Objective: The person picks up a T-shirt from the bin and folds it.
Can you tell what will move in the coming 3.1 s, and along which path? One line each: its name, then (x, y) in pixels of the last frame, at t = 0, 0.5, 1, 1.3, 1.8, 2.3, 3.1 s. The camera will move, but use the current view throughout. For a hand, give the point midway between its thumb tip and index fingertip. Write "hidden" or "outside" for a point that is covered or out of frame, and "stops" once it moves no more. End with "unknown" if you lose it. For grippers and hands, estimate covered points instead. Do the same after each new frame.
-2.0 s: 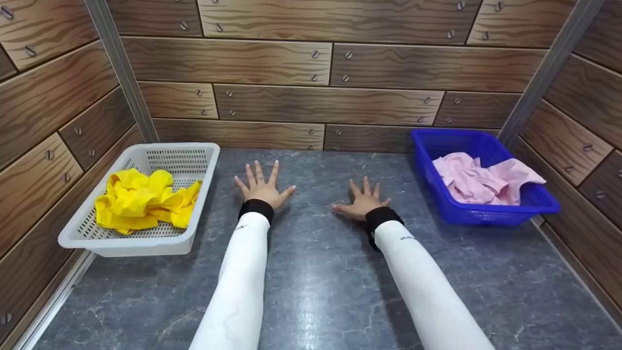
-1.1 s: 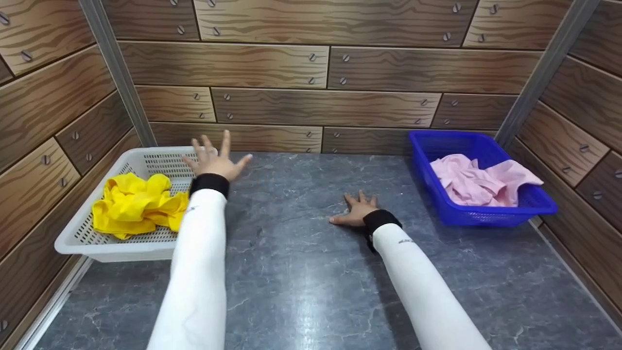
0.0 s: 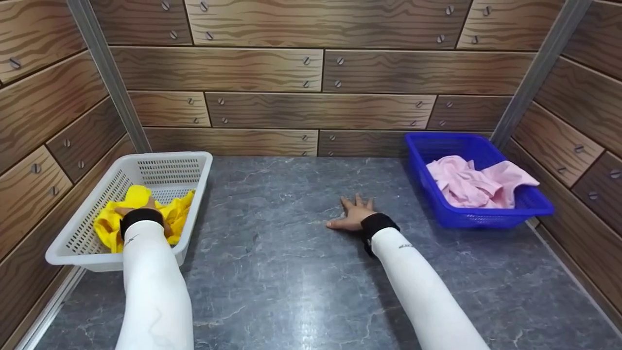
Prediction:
yellow T-shirt: (146, 214) (162, 206) (157, 164) (173, 128) (241, 113) (301, 208) (305, 198)
left hand: (175, 218) (151, 197) (140, 154) (161, 122) (222, 107) (300, 179) (277, 180)

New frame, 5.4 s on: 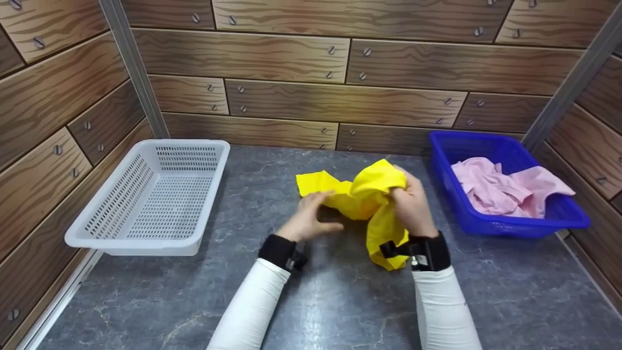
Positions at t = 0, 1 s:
yellow T-shirt: (367, 199) (348, 177)
left hand: (343, 212) (247, 113)

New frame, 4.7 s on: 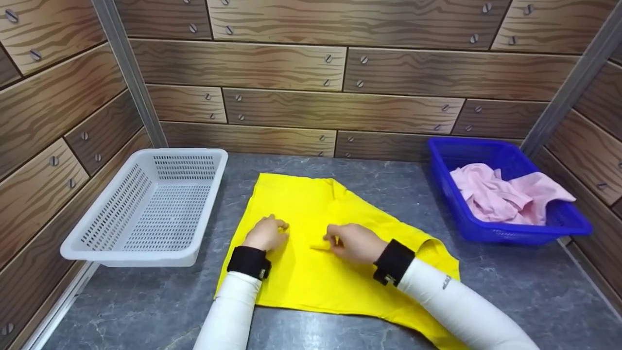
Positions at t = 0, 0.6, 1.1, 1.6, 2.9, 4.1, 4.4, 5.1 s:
yellow T-shirt: (332, 257) (337, 252) (341, 242) (339, 244) (338, 236) (340, 235) stops
left hand: (298, 232) (298, 232) (298, 232) (288, 230) (257, 281) unknown

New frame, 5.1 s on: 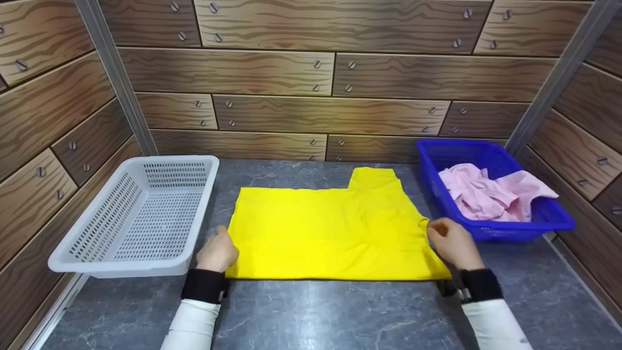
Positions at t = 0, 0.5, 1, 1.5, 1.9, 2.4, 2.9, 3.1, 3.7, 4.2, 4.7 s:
yellow T-shirt: (332, 233) (333, 233) (334, 233) (335, 234) (335, 235) (336, 249) (339, 249) (339, 250) (338, 250) (337, 250) (337, 263)
left hand: (238, 240) (237, 244) (236, 248) (265, 243) (266, 254) (265, 264) (253, 212) (247, 211) (257, 207) (250, 207) (248, 235)
right hand: (430, 232) (443, 268) (447, 272) (408, 246) (406, 256) (415, 259) (416, 203) (418, 203) (411, 201) (427, 207) (421, 234)

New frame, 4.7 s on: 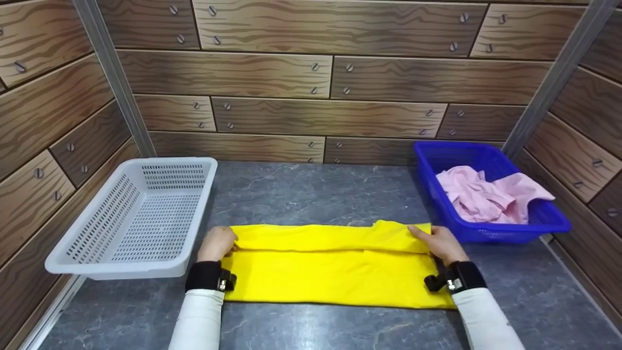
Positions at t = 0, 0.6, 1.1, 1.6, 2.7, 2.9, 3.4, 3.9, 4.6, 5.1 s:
yellow T-shirt: (335, 264) (336, 265) (334, 265) (334, 266) (331, 266) (331, 266) (332, 265) (326, 239) (336, 244) (335, 243)
left hand: (246, 237) (248, 249) (248, 250) (248, 249) (240, 247) (257, 239) (276, 250) (288, 254) (327, 282) (336, 284)
right hand: (418, 236) (425, 248) (427, 267) (417, 273) (383, 281) (375, 273) (372, 278) (369, 241) (347, 216) (355, 232)

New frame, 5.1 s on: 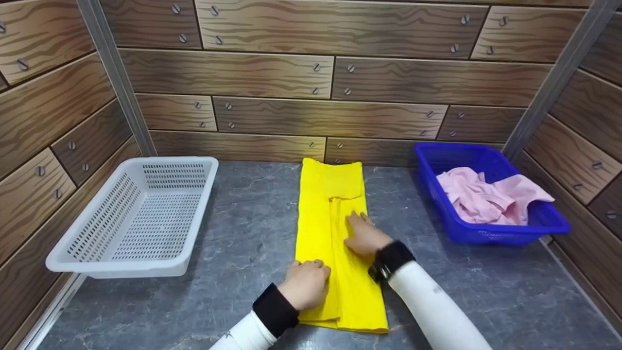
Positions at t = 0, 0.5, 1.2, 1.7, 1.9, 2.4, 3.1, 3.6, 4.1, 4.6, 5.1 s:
yellow T-shirt: (335, 243) (335, 242) (335, 241) (335, 238) (335, 236) (336, 259) (338, 245) (335, 236) stops
left hand: (336, 284) (341, 322) (344, 300) (340, 299) (334, 303) (329, 326) (328, 245) (311, 227) (309, 230) (305, 238) (310, 274)
right hand: (355, 232) (359, 303) (353, 314) (365, 299) (366, 301) (375, 329) (377, 253) (370, 238) (376, 241) (380, 252) (385, 287)

